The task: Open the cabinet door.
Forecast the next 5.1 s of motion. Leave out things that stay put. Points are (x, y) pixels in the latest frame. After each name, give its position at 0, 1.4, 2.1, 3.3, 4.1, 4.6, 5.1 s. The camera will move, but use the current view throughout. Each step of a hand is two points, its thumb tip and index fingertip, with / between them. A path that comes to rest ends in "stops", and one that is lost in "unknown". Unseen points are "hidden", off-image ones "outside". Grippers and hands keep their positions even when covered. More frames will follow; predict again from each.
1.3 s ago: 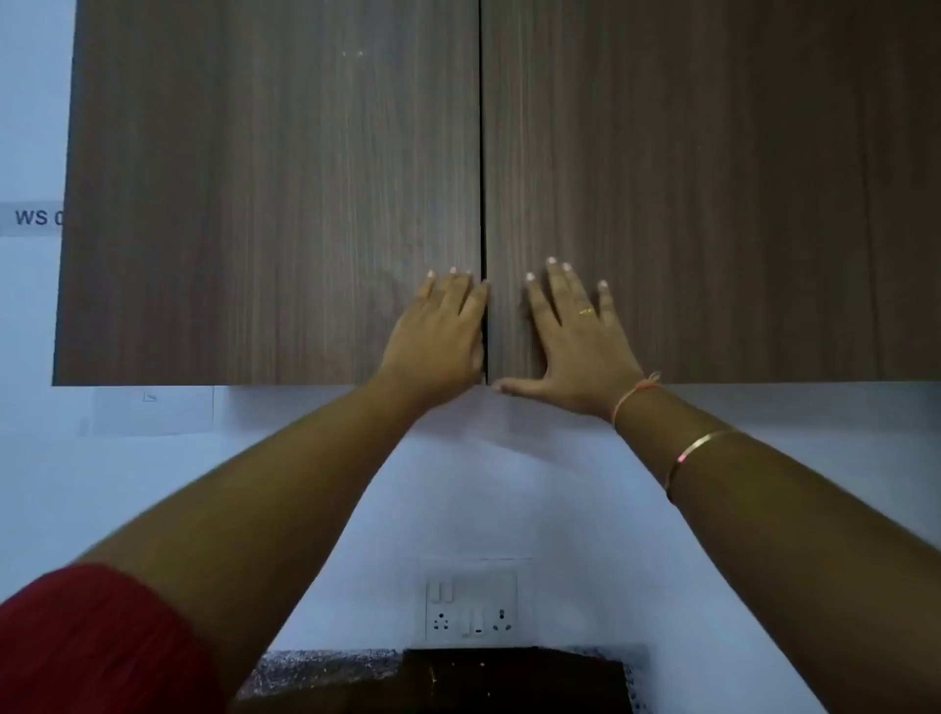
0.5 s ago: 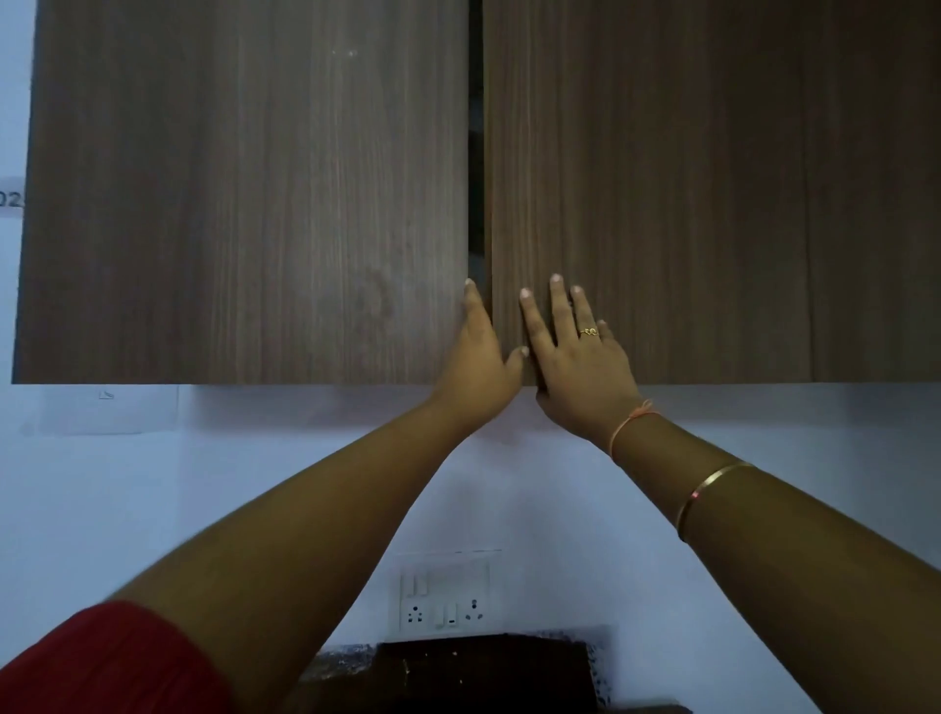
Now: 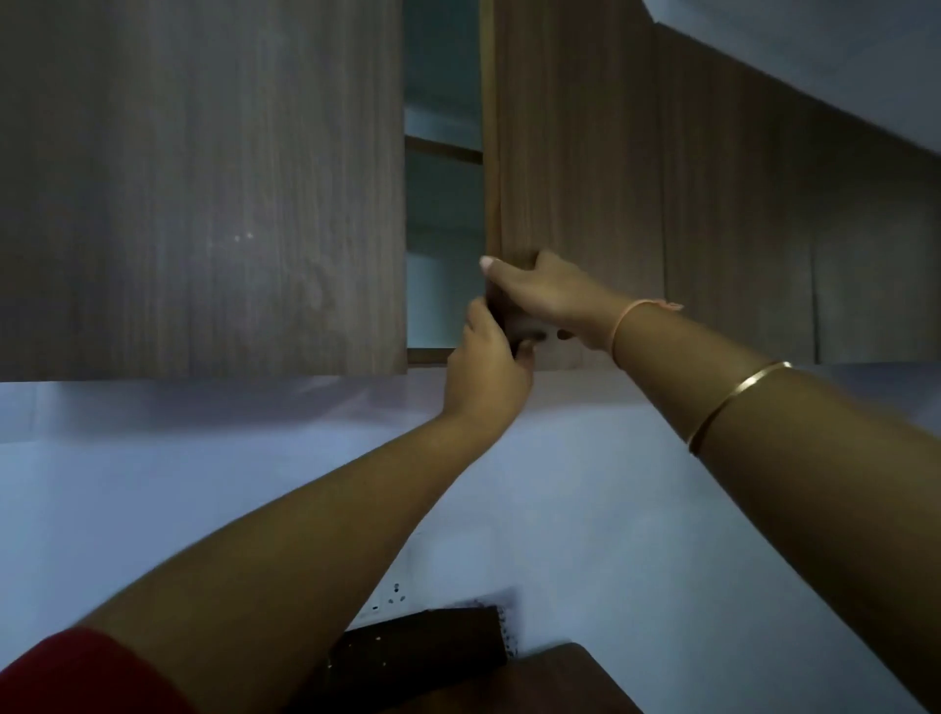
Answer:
wooden cabinet door: (576, 177) outside outside outside stops
wooden cabinet door: (198, 184) (198, 184) (198, 184) (198, 184) (198, 184) (198, 184) (215, 205)
left hand: (530, 334)/(494, 300) outside outside (870, 337)/(855, 253) (475, 336)/(466, 256) (414, 366)/(376, 270) (368, 359)/(371, 276)
right hand: (481, 256)/(516, 267) outside outside (871, 258)/(934, 152) (538, 299)/(549, 246) (422, 275)/(440, 268) (382, 251)/(385, 269)

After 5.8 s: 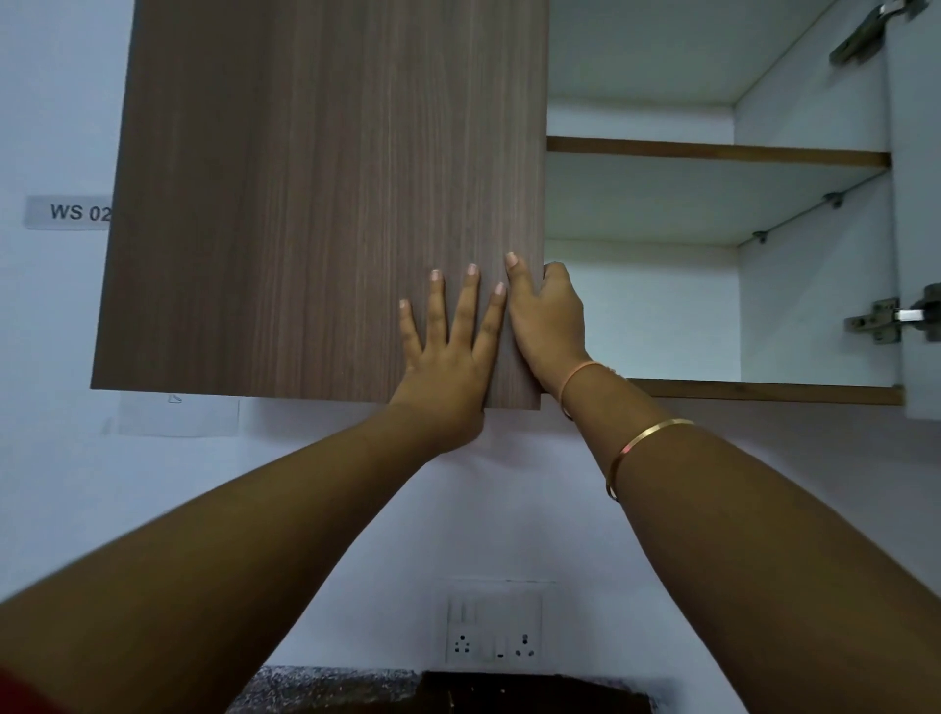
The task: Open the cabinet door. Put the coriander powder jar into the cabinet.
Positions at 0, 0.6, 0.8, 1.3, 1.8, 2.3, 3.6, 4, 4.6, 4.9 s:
wooden cabinet door: (326, 191) (274, 110) (228, 56) outside outside outside (77, 291) stops
left hand: (476, 387)/(490, 278) (399, 384)/(372, 191) (316, 389)/(238, 125) unknown
right hand: (513, 249)/(519, 278) (421, 132)/(459, 198) (267, 13)/(312, 89) unknown

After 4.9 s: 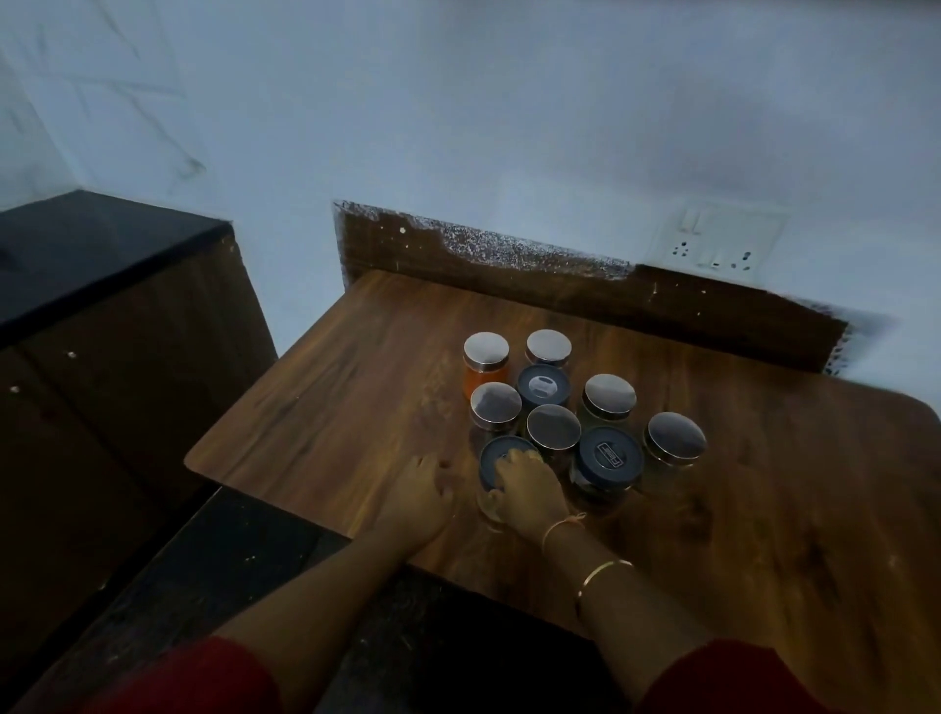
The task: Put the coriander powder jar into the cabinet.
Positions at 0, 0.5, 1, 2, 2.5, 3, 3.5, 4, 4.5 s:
coriander powder jar with gray lid: (504, 483) (509, 399) (582, 261) (571, 25) outside outside outside outside outside
left hand: (446, 477)/(447, 478) (453, 373)/(495, 397) (522, 271)/(555, 280) (600, 140)/(549, 80) (598, 90)/(567, 7) (670, 78)/outside (716, 90)/outside (690, 80)/outside (661, 59)/outside
right hand: (492, 482)/(499, 464) (524, 378)/(534, 375) (605, 241)/(615, 217) (620, 32)/(631, 51) outside/(614, 3) outside outside outside outside

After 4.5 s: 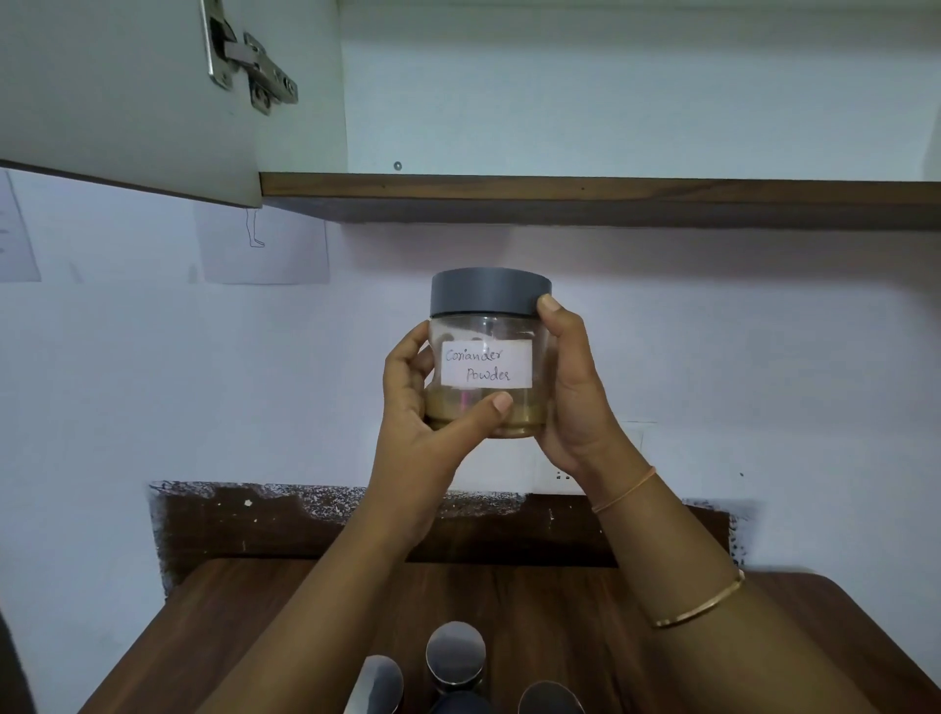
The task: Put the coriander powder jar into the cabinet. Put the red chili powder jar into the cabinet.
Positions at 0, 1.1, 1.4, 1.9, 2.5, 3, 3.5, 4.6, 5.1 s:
coriander powder jar with gray lid: (488, 352) (421, 105) (398, 125) (350, 131) (338, 131) stops
red chili powder jar with steel lid: (376, 692) (376, 692) (376, 692) (376, 692) (376, 692) (376, 692) (376, 692) (349, 675) (335, 505)
left hand: (510, 411)/(443, 320) (361, 214)/(351, 171) (383, 225)/(353, 172) (380, 224)/(354, 172) (372, 232)/(355, 177) (362, 252)/(356, 183) (375, 518)/(361, 463) (280, 664)/(276, 655) (307, 502)/(381, 531)
right hand: (539, 303)/(484, 301) (381, 90)/(440, 76) (369, 126)/(388, 111) (318, 134)/(353, 124) (369, 158)/(368, 160) (369, 213)/(379, 187) (369, 491)/(372, 447) (335, 647)/(372, 585) (352, 472)/(351, 427)

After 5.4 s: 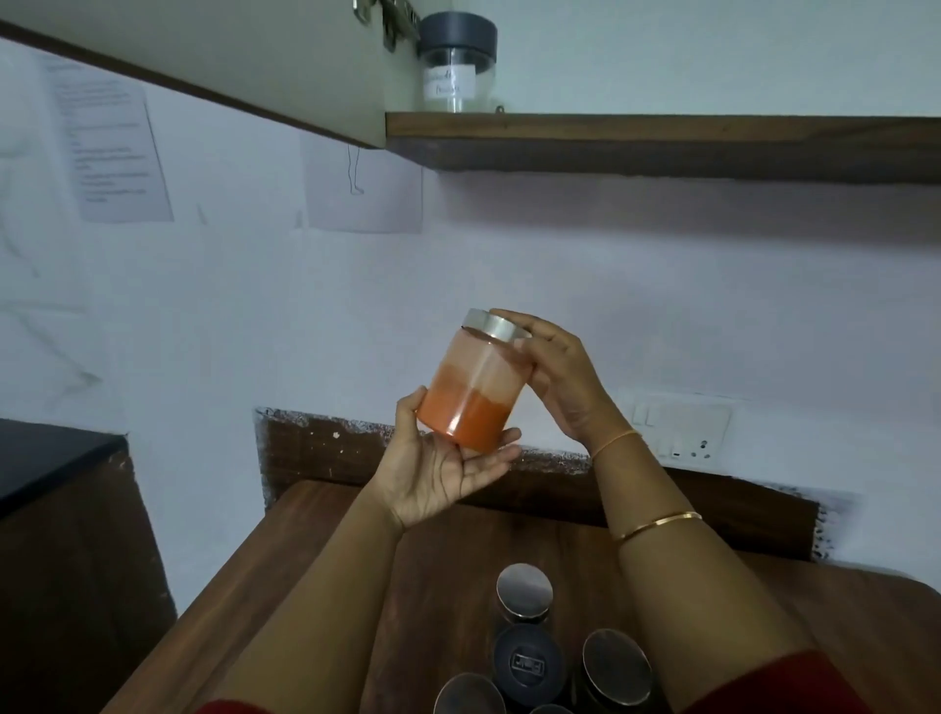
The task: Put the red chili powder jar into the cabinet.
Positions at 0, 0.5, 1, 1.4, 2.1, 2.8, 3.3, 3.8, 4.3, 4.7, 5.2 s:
red chili powder jar with steel lid: (476, 381) (502, 293) (530, 260) (547, 249) (553, 247) (558, 239) (574, 65) (568, 13) (554, 55) (543, 70) (542, 69)
left hand: (428, 383)/(497, 417) (503, 332)/(478, 328) (569, 321)/(475, 297) (602, 321)/(484, 281) (583, 313)/(503, 285) (586, 303)/(509, 284) (586, 182)/(514, 126) (494, 133)/(505, 105) (498, 134)/(502, 124) stops
right hand: (509, 341)/(489, 316) (542, 265)/(533, 249) (589, 237)/(524, 241) (606, 234)/(535, 233) (609, 214)/(556, 221) (576, 202)/(556, 196) (535, 76)/(588, 29) (530, 18)/outside (517, 66)/(562, 45) (513, 87)/(543, 75) (512, 125)/(530, 123)

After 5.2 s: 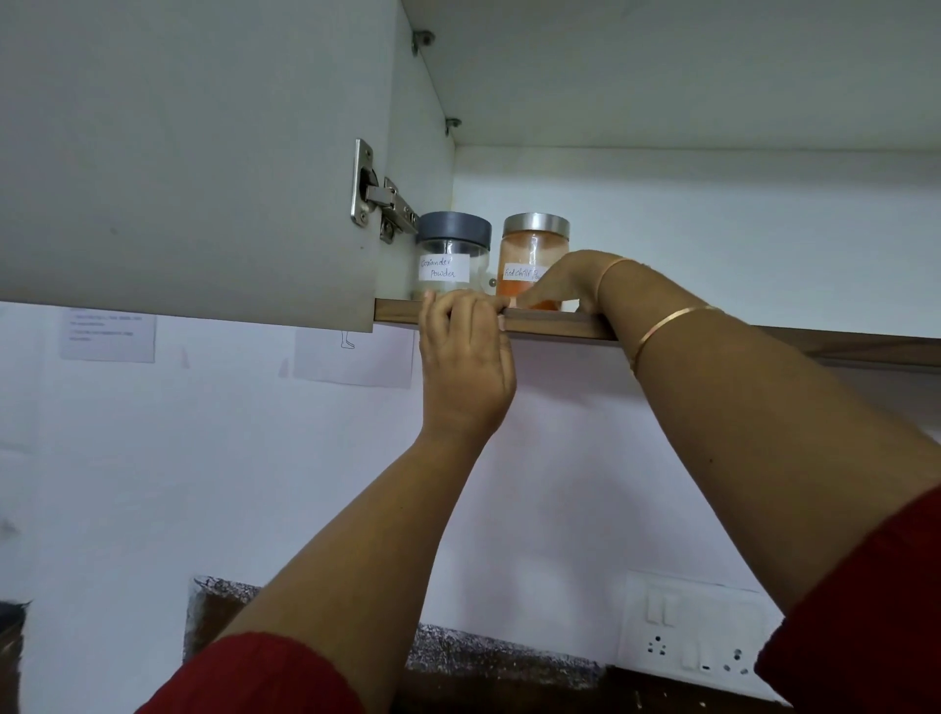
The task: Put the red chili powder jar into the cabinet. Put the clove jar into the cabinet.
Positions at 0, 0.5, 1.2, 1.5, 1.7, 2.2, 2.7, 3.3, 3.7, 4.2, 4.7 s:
clear clove jar with steel lid: hidden hidden outside outside outside outside outside outside (576, 691) (585, 638) (604, 629)
left hand: (487, 322)/(494, 313) (492, 324)/(503, 303) (450, 668)/(450, 622) outside outside outside outside (414, 652)/(512, 645) (500, 655)/(497, 564) (593, 650)/(470, 532) (615, 637)/(489, 547)
right hand: (504, 308)/(522, 303) (543, 277)/(548, 296) (495, 652)/(501, 593) outside outside outside outside (520, 562)/(505, 475) (577, 502)/(569, 467) (591, 484)/(543, 466) (597, 464)/(542, 452)

